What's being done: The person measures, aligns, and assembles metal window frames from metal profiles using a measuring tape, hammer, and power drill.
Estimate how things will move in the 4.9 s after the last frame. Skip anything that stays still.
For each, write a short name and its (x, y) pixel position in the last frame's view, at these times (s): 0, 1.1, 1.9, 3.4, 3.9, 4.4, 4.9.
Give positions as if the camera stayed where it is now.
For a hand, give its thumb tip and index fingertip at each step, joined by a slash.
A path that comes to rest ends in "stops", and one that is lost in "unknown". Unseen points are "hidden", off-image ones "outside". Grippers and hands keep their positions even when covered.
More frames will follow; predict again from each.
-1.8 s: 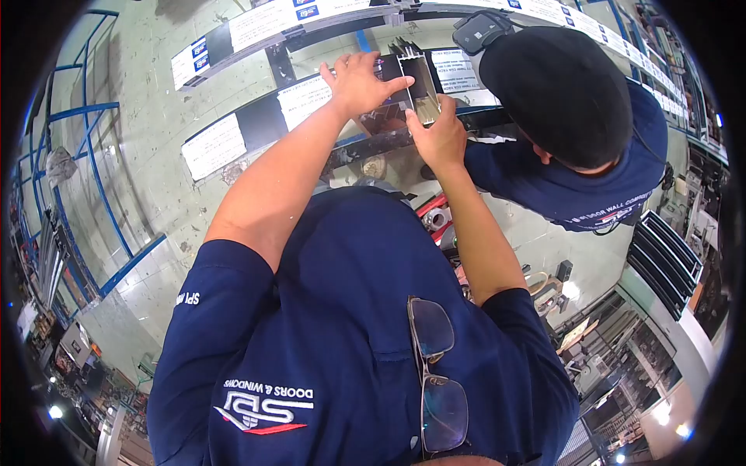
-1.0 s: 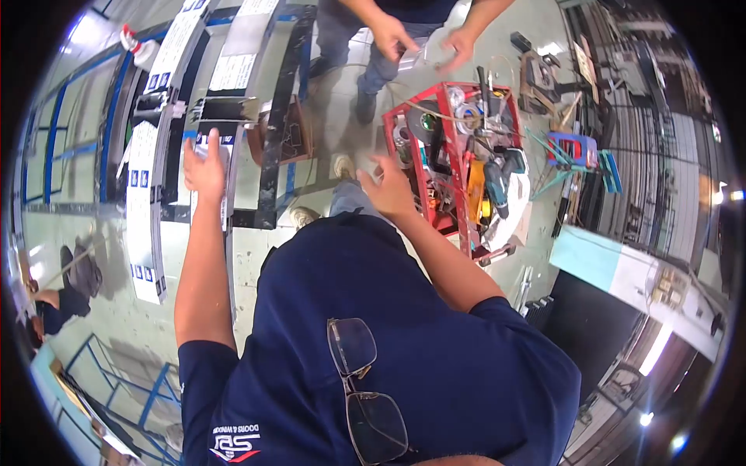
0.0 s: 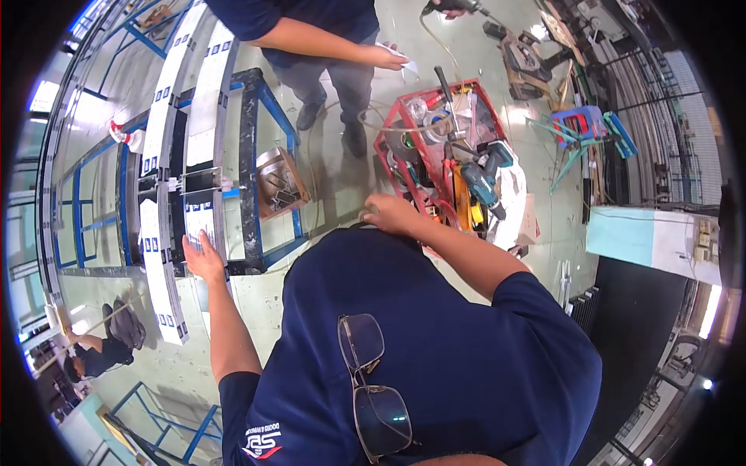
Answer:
left hand: (201, 231)/(183, 236) (212, 272)/(184, 269) (211, 272)/(185, 268) (216, 267)/(189, 262) stops
right hand: (366, 219)/(369, 205) (369, 235)/(376, 231) (346, 245)/(352, 246) (363, 254)/(367, 256) (368, 258)/(373, 257) (374, 256)/(375, 258) (353, 223)/(359, 223)

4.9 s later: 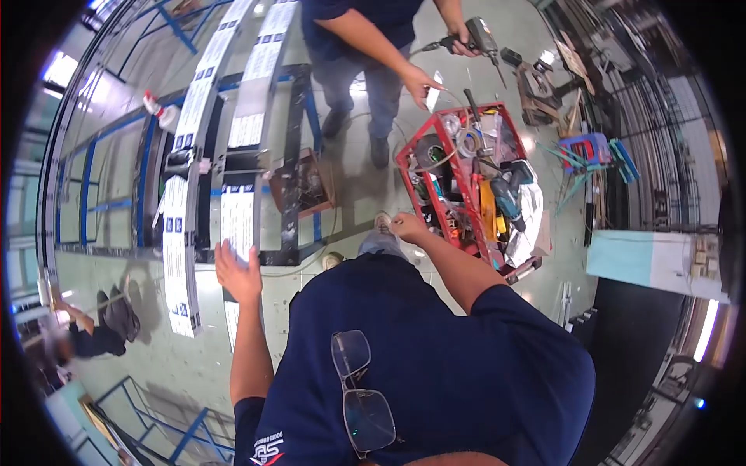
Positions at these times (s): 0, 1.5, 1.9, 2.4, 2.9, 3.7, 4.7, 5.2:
silver rectangular aluminum connector bracket: (435, 91) (435, 91) (435, 91) (435, 91) (316, 131) (281, 166) (252, 165) (253, 164)
left hand: (252, 249)/(224, 240) (252, 247)/(220, 242) (236, 210)/(205, 210) (62, 277)/(54, 301) (244, 159)/(223, 147) (241, 168)/(229, 159) (221, 159)/(216, 170) (222, 160)/(221, 167)
right hand: (391, 224)/(394, 225) (385, 107)/(386, 104) (319, 120)/(314, 112) (315, 77)/(299, 89) (280, 122)/(281, 129) (280, 172)/(288, 155) (255, 166)/(257, 144) (254, 168)/(255, 147)

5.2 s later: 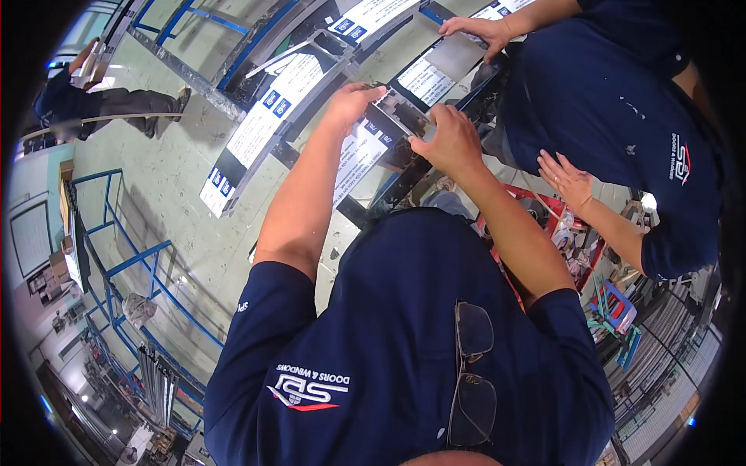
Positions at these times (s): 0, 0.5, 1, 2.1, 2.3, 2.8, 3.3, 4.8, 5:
right hand: (417, 137)/(435, 120) (418, 136)/(435, 120) (418, 138)/(434, 121) (415, 134)/(423, 109) (417, 137)/(425, 111) (417, 136)/(426, 111) (414, 136)/(425, 112) (410, 136)/(420, 109) (409, 133)/(421, 107)

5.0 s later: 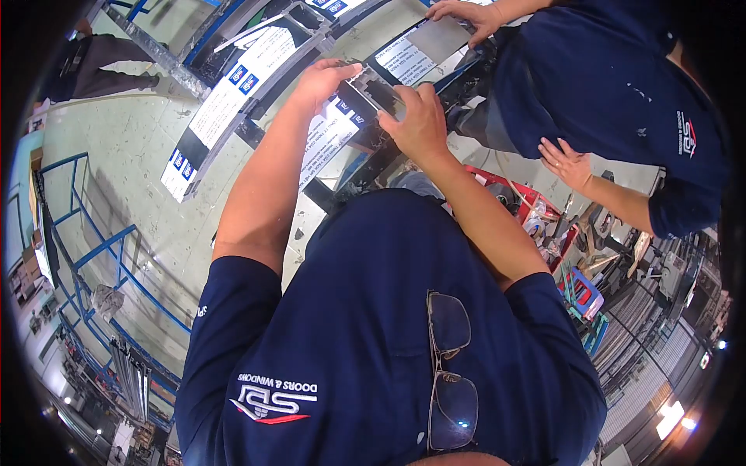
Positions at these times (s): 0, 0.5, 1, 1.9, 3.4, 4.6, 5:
silver rectangular aluminum connector bracket: (377, 93) (376, 94) (376, 93) (376, 92) (384, 99) (471, 210) (454, 261)
left hand: (358, 67)/(343, 66) (359, 67)/(346, 66) (360, 67)/(346, 65) (361, 66)/(348, 65) (360, 67)/(349, 66) (337, 53)/(330, 56) (300, 91)/(285, 96)

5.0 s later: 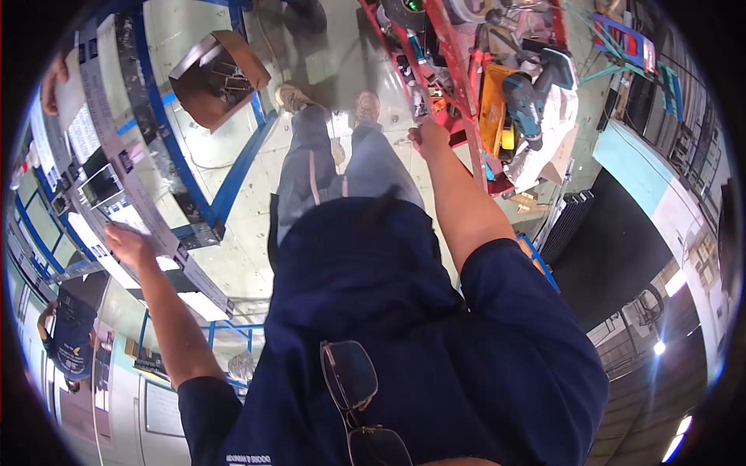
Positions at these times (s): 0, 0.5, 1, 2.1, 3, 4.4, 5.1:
silver rectangular aluminum connector bracket: (420, 111) (399, 90) hidden hidden hidden hidden hidden
silver rectangular aluminum connector bracket: hidden hidden hidden (248, 164) (231, 150) (94, 190) (96, 188)
left hand: (106, 225)/(115, 223) (107, 235)/(109, 239) (121, 252)/(130, 236) (108, 224)/(115, 226) (108, 225)/(115, 221) (81, 194)/(93, 182) (83, 188)/(97, 175)
right hand: (421, 115)/(417, 120) (396, 105)/(400, 107) (208, 83)/(211, 73) (252, 149)/(257, 142) (252, 157)/(229, 136) (98, 215)/(80, 191) (100, 214)/(82, 192)

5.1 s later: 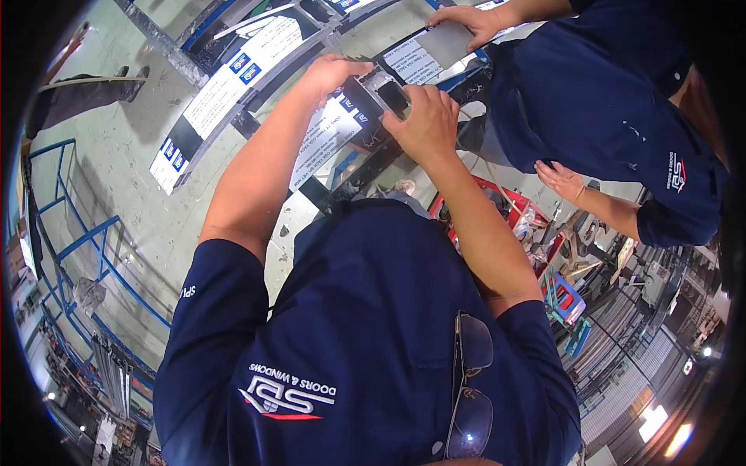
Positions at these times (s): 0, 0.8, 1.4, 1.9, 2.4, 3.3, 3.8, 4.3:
right hand: (391, 113)/(409, 91) (389, 111)/(407, 88) (388, 109)/(405, 92) (388, 110)/(404, 92) (382, 111)/(401, 82) (406, 111)/(428, 107) (393, 72)/(395, 72) (370, 82)/(387, 76)

